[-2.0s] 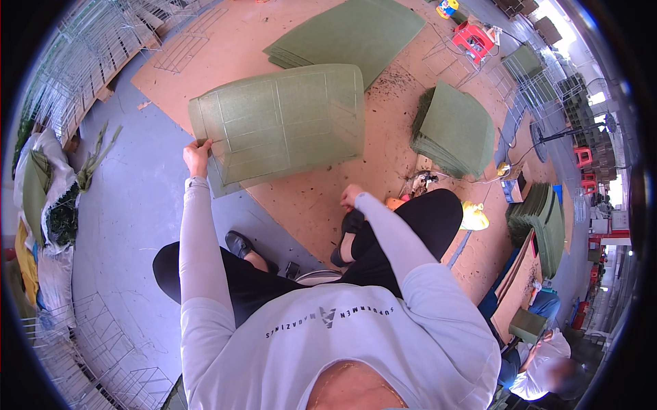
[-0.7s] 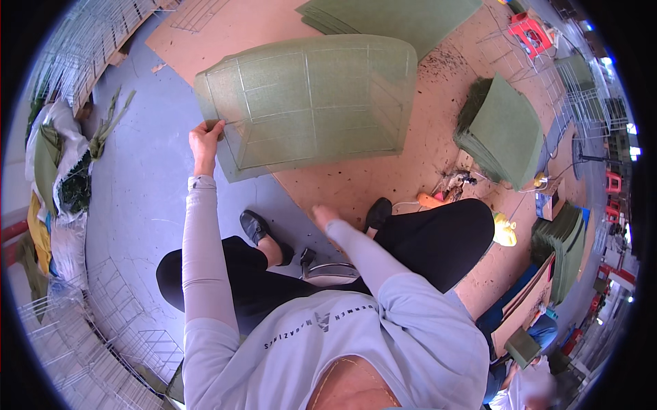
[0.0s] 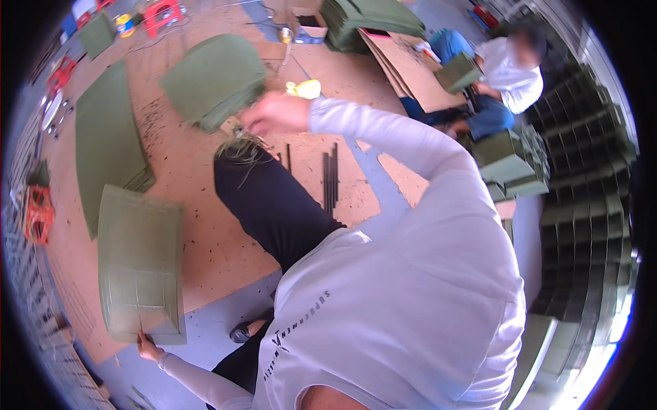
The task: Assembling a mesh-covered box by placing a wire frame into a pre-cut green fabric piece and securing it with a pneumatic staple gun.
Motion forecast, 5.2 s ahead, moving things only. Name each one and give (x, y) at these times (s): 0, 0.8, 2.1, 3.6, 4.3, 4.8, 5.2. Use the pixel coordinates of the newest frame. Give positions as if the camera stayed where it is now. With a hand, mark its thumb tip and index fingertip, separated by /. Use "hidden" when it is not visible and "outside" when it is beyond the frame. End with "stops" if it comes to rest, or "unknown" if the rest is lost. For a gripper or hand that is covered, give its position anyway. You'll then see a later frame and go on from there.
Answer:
green mesh fabric sheet: (142, 264) (133, 265) (149, 281) (144, 265) (152, 265) (152, 268) (153, 271)
wire box frame: (145, 266) (135, 267) (153, 278) (147, 264) (158, 265) stops
left hand: (137, 329)/(138, 329) (133, 329)/(135, 333) (149, 319)/(147, 322) (147, 330)/(149, 333) (161, 328)/(159, 334) (177, 335)/(182, 339) (184, 341)/(188, 342)
right hand: (263, 131)/(259, 128) (420, 222)/(423, 219) (105, 327)/(85, 335) (170, 198)/(176, 193) (168, 192)/(172, 184) (181, 196)/(178, 184) (184, 200)/(190, 198)

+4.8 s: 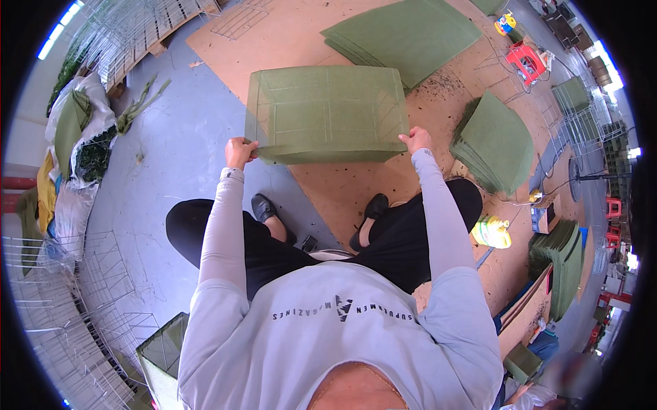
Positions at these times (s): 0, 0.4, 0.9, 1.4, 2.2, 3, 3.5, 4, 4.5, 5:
left hand: (256, 143)/(252, 148) (250, 150)/(248, 154) (246, 148)/(249, 148) (251, 155)/(253, 154) (249, 157)/(252, 156) (240, 156)/(243, 155) (245, 156)/(249, 156) (248, 157)/(251, 156) stops
right hand: (401, 137)/(410, 133) (397, 141)/(399, 146) (396, 141)/(396, 146) (397, 142)/(402, 150) (400, 148)/(403, 151) (394, 145)/(394, 148) (398, 146)/(401, 146) (397, 126)/(400, 129) (401, 130)/(402, 135) (396, 127)/(406, 116)

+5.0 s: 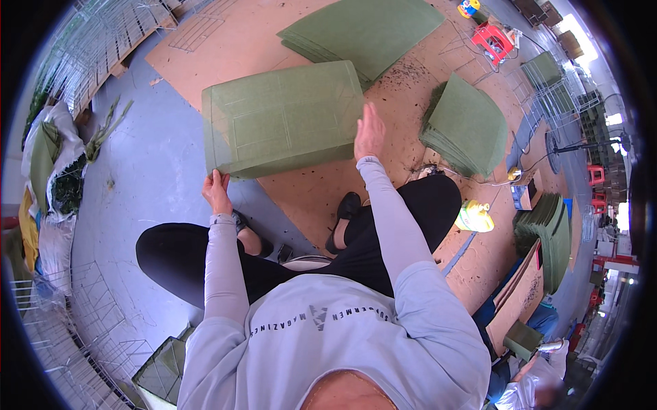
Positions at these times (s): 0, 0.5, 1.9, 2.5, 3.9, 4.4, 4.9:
left hand: (215, 170)/(219, 170) (233, 173)/(239, 177) (196, 180)/(200, 179) (342, 161)/(340, 159) (295, 152)/(302, 131) (299, 156)/(305, 134) (304, 158)/(302, 134)
right hand: (362, 122)/(372, 110) (334, 137)/(339, 118) unknown

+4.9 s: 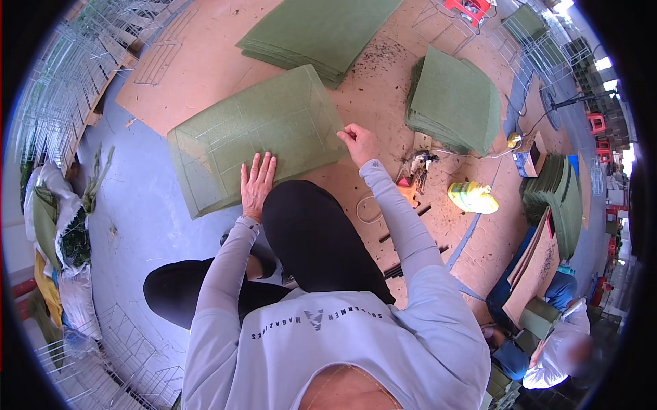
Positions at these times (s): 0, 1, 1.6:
right hand: (340, 135)/(346, 136) (348, 147)/(347, 156) (343, 154)/(340, 158)

